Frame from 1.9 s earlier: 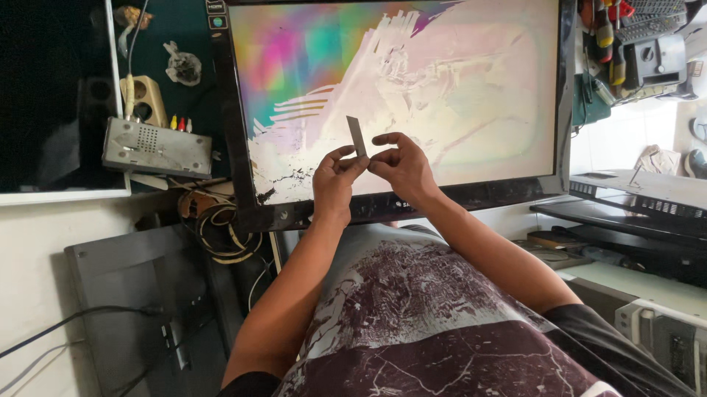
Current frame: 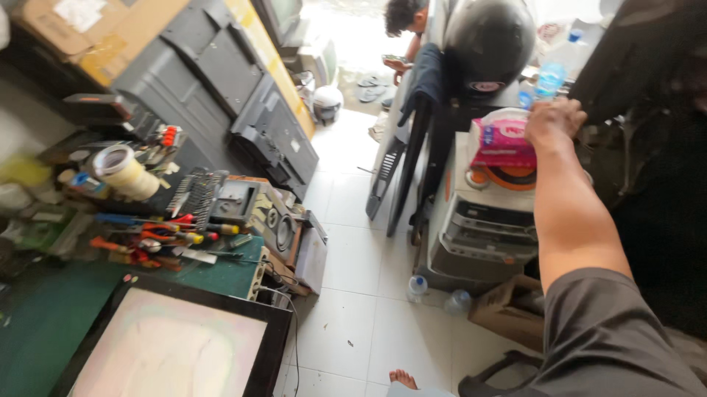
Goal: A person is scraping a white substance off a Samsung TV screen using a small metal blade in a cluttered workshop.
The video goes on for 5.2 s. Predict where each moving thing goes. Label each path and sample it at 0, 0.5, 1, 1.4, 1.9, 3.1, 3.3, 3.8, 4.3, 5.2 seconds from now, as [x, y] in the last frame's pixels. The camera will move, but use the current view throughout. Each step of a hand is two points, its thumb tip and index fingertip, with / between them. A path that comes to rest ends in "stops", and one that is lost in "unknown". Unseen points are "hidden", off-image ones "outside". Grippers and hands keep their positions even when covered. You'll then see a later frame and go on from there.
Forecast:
crumpled white tissue: hidden [320, 261] outside outside outside outside outside outside outside outside
right hand: [536, 114]/[530, 109] [339, 273]/[314, 267] outside outside outside outside outside outside outside outside

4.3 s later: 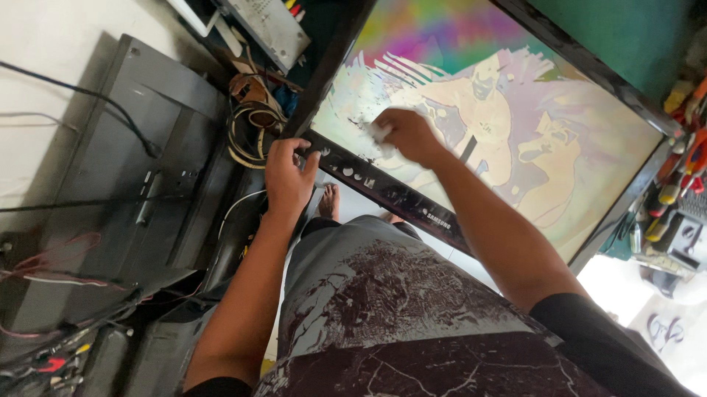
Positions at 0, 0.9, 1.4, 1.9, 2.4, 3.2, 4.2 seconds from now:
crumpled white tissue: [379, 132] [345, 95] [447, 55] [409, 105] [384, 142] [375, 167] [349, 146]
left hand: [315, 158]/[306, 150] [283, 174]/[275, 167] [280, 180]/[268, 177] [281, 176]/[272, 173] [283, 172]/[274, 168] [365, 164]/[366, 160] [319, 169]/[314, 154]
right hand: [384, 142]/[378, 127] [365, 106]/[346, 107] [445, 69]/[437, 52] [432, 116]/[418, 110] [403, 155]/[389, 152] [383, 175]/[374, 173] [349, 149]/[351, 148]

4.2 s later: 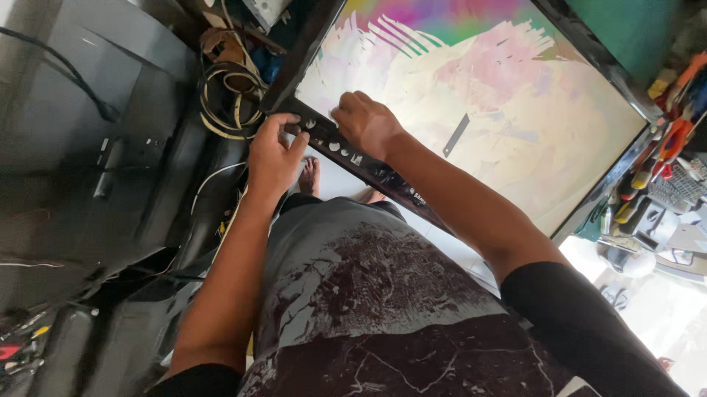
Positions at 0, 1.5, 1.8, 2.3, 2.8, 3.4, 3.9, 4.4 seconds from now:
crumpled white tissue: [335, 117] [386, 106] [381, 89] [394, 68] [390, 70] [315, 78] [395, 130] [374, 101]
left hand: [302, 141]/[297, 125] [384, 107]/[382, 102] [375, 92]/[364, 81] [282, 98]/[272, 85] [276, 115]/[265, 105] [260, 130]/[248, 122] [288, 126]/[278, 116] [285, 129]/[277, 119]
right hand: [335, 120]/[338, 119] [389, 119]/[394, 103] [375, 101]/[375, 86] [400, 72]/[395, 74] [385, 87]/[382, 78] [317, 91]/[311, 87] [402, 137]/[403, 135] [375, 110]/[375, 110]

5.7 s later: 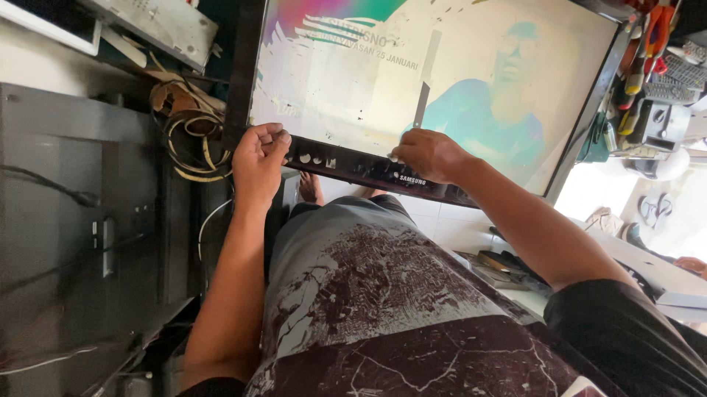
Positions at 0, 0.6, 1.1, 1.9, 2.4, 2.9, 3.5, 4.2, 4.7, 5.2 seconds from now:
small metal scraper blade: [421, 105] [421, 105] [421, 105] [421, 105] [421, 105] [421, 105] [421, 105] hidden hidden [495, 88]
crumpled white tissue: [395, 156] [416, 124] [399, 104] outside outside outside outside hidden hidden outside
left hand: [285, 144]/[277, 135] [431, 153]/[418, 114] [404, 114]/[400, 101] outside outside outside outside outside unknown
right hand: [399, 164]/[398, 162] [428, 139]/[417, 133] [408, 118]/[406, 119] [423, 98]/[411, 96] [438, 110]/[435, 101] [452, 119]/[447, 114] [499, 141]/[477, 139] [408, 87]/[406, 81] [407, 99]/[398, 103] [484, 108]/[479, 100]

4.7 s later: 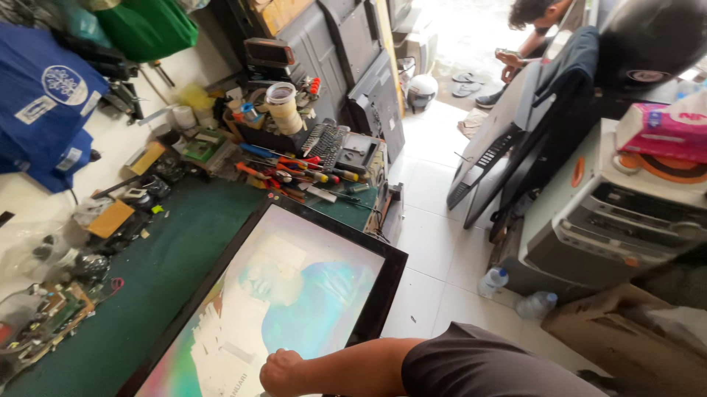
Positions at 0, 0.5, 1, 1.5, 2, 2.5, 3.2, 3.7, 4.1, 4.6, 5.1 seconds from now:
small metal scraper blade: hidden [282, 315] [295, 337] [284, 369] [270, 325] [246, 338] outside [222, 351] outside [225, 355] outside
right hand: [273, 385]/[277, 388] [301, 315]/[295, 315] [299, 336]/[295, 340] [290, 362]/[281, 368] [281, 318]/[274, 315] [258, 332]/[259, 326] outside [229, 345]/[232, 337] outside [232, 352]/[236, 343] outside

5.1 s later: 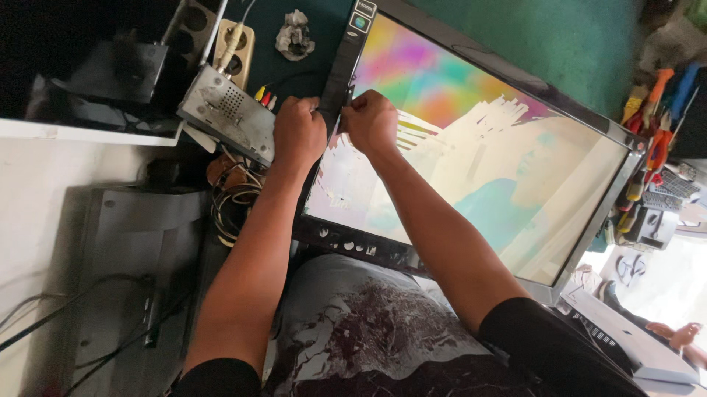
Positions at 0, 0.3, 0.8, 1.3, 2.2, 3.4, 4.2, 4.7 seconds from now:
small metal scraper blade: [345, 112] [469, 149] [343, 113] [428, 152] [339, 132] [351, 147] [370, 154] [494, 163]
left hand: [315, 114]/[320, 107] [314, 114]/[322, 105] [316, 113]/[322, 104] [315, 109]/[323, 105] [313, 114]/[322, 103] [312, 120]/[324, 106] [314, 127]/[325, 109] [313, 131]/[324, 110]
right hand: [351, 114]/[357, 113] [468, 153]/[470, 151] [348, 124]/[355, 124] [433, 155]/[438, 155] [346, 139]/[352, 139] [351, 157]/[360, 156] [362, 158]/[369, 158] [493, 163]/[496, 163]

